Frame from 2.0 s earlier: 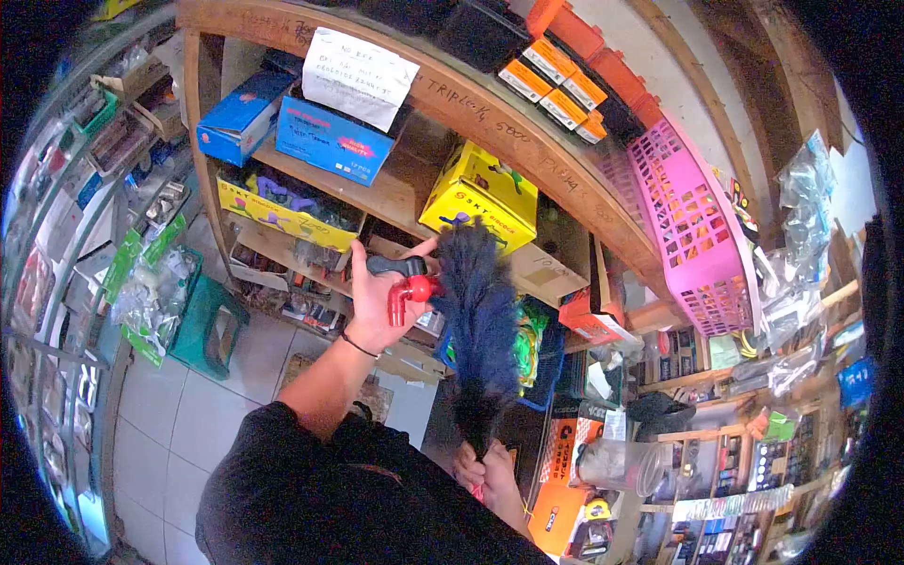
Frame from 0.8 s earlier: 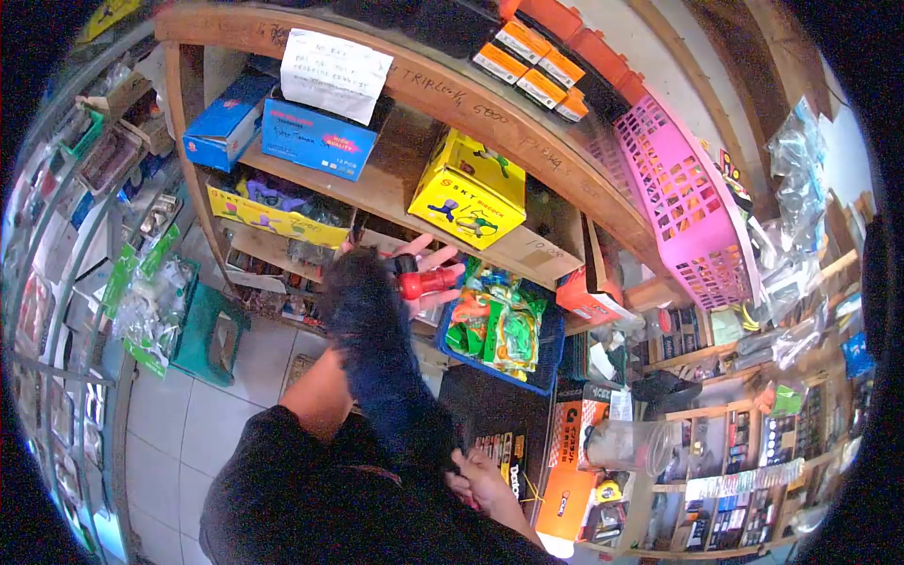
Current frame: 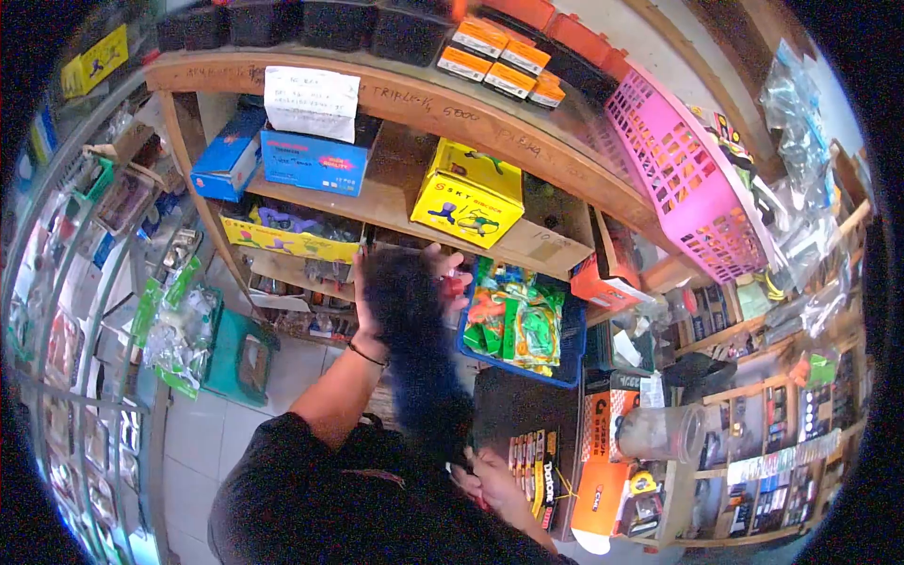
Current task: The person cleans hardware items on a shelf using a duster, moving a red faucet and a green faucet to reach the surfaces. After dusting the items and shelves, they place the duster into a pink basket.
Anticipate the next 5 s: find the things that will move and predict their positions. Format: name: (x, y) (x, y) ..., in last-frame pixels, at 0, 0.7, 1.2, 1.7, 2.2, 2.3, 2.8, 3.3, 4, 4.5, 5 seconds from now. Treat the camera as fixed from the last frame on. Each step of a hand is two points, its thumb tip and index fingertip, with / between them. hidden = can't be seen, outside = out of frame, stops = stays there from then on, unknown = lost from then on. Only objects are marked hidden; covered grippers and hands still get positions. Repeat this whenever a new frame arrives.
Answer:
dark feather duster with pink handle: (424, 364) (455, 364) (487, 401) (535, 400) (491, 408) (488, 395) (493, 404) (479, 413) (525, 398) (539, 396) (542, 393)
red faucet with black handle: (452, 287) (501, 314) (530, 330) (504, 362) (527, 337) (538, 337) (531, 338) (526, 341) (495, 369) (501, 362) (497, 357)
left hand: (359, 254)/(439, 249) (371, 264)/(445, 249) (464, 295)/(526, 295) (447, 318)/(528, 321) (448, 307)/(515, 304) (465, 306)/(532, 296) (458, 309)/(531, 301) (484, 303)/(537, 299) (469, 313)/(528, 305) (455, 317)/(521, 314) (440, 316)/(516, 309)
right hand: (475, 442)/(475, 465) (503, 444)/(502, 468) (534, 465)/(525, 488) (546, 478)/(540, 493) (536, 469)/(532, 489) (531, 464)/(524, 481) (547, 464)/(540, 483) (534, 471)/(533, 492) (547, 472)/(541, 494) stops

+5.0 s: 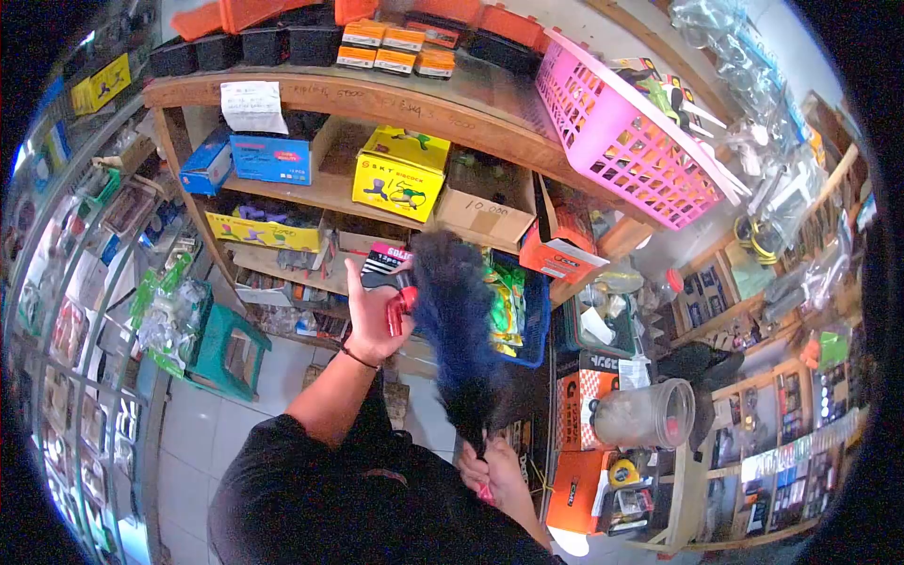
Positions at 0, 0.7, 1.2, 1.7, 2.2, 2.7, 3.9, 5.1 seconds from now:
dark feather duster with pink handle: (460, 346) (392, 376) (388, 374) (432, 358) (453, 352) (469, 343) (415, 367) (469, 340)
red faucet with black handle: (401, 301) (418, 290) (417, 288) (381, 316) (391, 303) (407, 294) (447, 281) (412, 286)
left hand: (343, 259)/(417, 254) (350, 261)/(421, 256) (333, 253)/(420, 244) (335, 260)/(409, 262) (334, 259)/(410, 259) (348, 247)/(427, 238) (386, 244)/(447, 246) (354, 242)/(428, 232)
right hand: (476, 435)/(471, 461) (454, 448)/(458, 469) (444, 451)/(447, 473) (458, 446)/(453, 468) (469, 442)/(468, 468) (484, 433)/(477, 458) (473, 439)/(464, 464) (488, 430)/(480, 450)

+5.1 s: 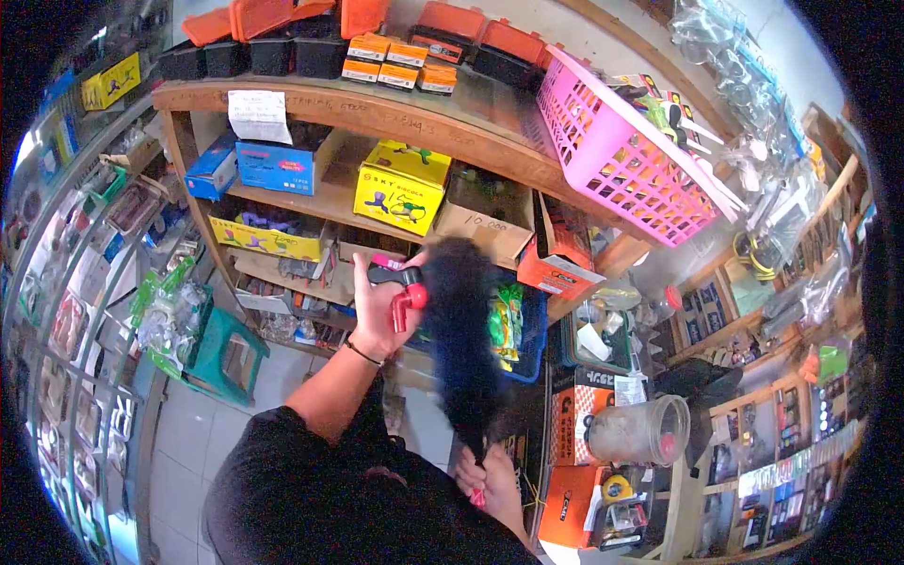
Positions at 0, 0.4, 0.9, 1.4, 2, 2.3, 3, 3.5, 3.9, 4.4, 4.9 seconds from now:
dark feather duster with pink handle: (463, 353) (414, 380) (436, 372) (465, 365) (421, 369) (437, 361) (424, 372) (439, 368) (453, 366) (420, 379) (415, 387)
red faucet with black handle: (408, 298) (447, 299) (432, 307) (417, 314) (451, 297) (450, 298) (449, 298) (451, 302) (453, 305) (454, 308) (460, 311)
left hand: (353, 253)/(425, 246) (375, 258)/(449, 261) (374, 260)/(449, 259) (375, 256)/(442, 259) (378, 252)/(457, 256) (372, 254)/(446, 257) (363, 258)/(445, 260) (365, 259)/(443, 260) (374, 262)/(447, 263) (387, 260)/(457, 263) (390, 262)/(478, 267)
right hand: (480, 443)/(471, 461) (467, 456)/(461, 475) (466, 465)/(462, 483) (477, 451)/(470, 471) (468, 453)/(462, 467) (472, 451)/(468, 470) (464, 456)/(459, 476) (473, 455)/(464, 481) (488, 450)/(486, 473) (482, 456)/(473, 481) (482, 463)/(477, 490)

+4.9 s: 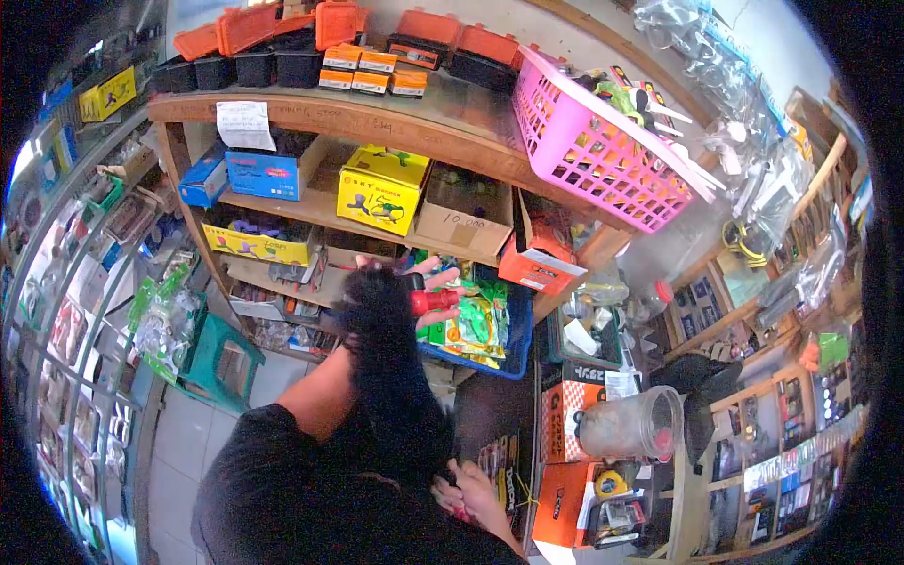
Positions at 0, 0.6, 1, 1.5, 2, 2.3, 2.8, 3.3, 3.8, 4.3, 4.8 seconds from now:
dark feather duster with pink handle: (393, 379) (443, 365) (429, 359) (446, 353) (429, 367) (375, 342) (353, 260) (401, 215) (385, 203) (382, 187) (382, 187)
red faucet with black handle: (429, 299) (406, 320) (396, 307) (413, 294) (408, 314) (328, 272) (238, 247) (253, 318) (277, 326) (432, 307) (475, 323)
left hand: (361, 254)/(446, 257) (366, 256)/(446, 259) (359, 244)/(435, 245) (352, 250)/(427, 249) (372, 253)/(443, 274) (311, 215)/(382, 246) (230, 216)/(283, 228) (232, 284)/(287, 300) (244, 293)/(294, 306) (421, 258)/(451, 307) (458, 232)/(456, 221)
right hand: (461, 456)/(457, 482) (483, 451)/(472, 472) (454, 447)/(447, 461) (459, 438)/(449, 455) (438, 454)/(434, 469) (381, 428)/(367, 448) (329, 324)/(325, 347) (385, 163)/(401, 156) (378, 162)/(399, 154) (415, 329)/(442, 296) (456, 339)/(483, 315)

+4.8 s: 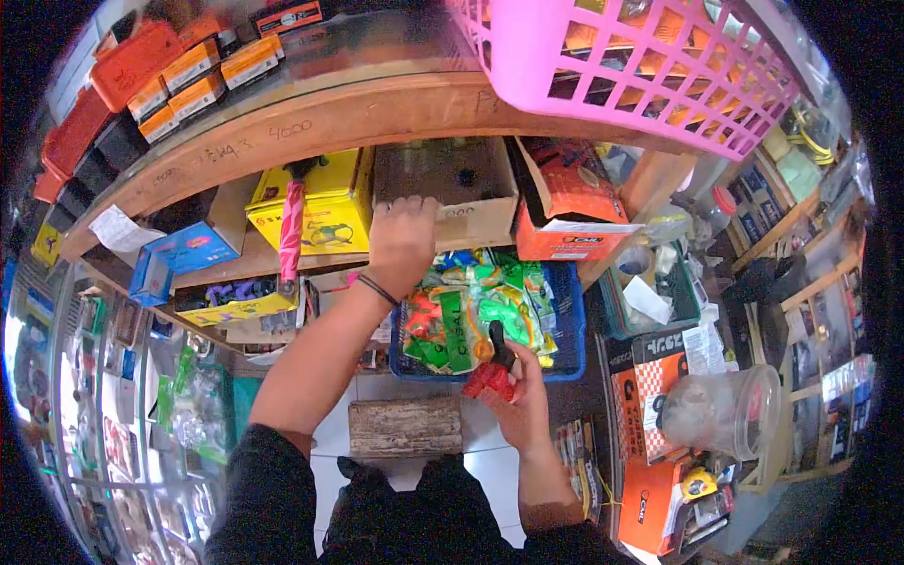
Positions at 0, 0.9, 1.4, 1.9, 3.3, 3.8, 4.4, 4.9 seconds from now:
red faucet with black handle: (493, 373) (449, 250) (444, 291) (457, 248) (474, 224) (474, 224) hidden hidden
brown cardboard box marked 10.000: (449, 191) (427, 242) (431, 237) (432, 242) (450, 234) (440, 218) (438, 210) (438, 210)
left hand: (436, 226)/(428, 211) (430, 342)/(437, 331) (428, 340)/(435, 330) (436, 340)/(445, 329) (436, 337)/(437, 328) (421, 371)/(415, 346) (366, 495)/(367, 492) (356, 518)/(355, 511)
right hand: (474, 393)/(506, 341) (466, 252)/(469, 215) (460, 305)/(459, 271) (475, 235)/(466, 215) (438, 376)/(441, 363) (428, 305)/(432, 287) (410, 373)/(416, 359) (473, 513)/(486, 502)

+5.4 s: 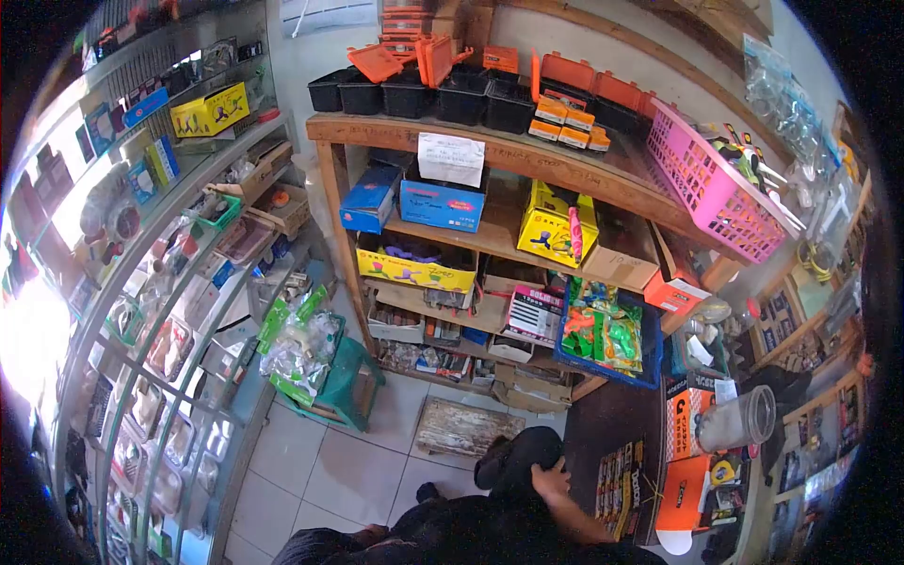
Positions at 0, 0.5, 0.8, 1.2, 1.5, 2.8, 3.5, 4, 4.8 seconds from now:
green faucet with black handle: (748, 172) (748, 172) (748, 172) (748, 172) (748, 172) (751, 166) (744, 177) (721, 131) (523, 184)
left hand: (390, 528)/(383, 533) (422, 470)/(423, 477) (492, 434)/(491, 437) (542, 318)/(541, 325) (488, 341)/(490, 338) (666, 168)/(667, 180) (704, 163)/(707, 175) (664, 90)/(678, 127) (515, 155)/(545, 164)
right hand: (532, 464)/(565, 458) (535, 433)/(565, 426) (553, 398)/(571, 405) (611, 381)/(603, 391) (667, 277)/(648, 289) (742, 148)/(743, 150) (750, 171)/(762, 162) (726, 116)/(732, 93) (581, 228)/(594, 223)

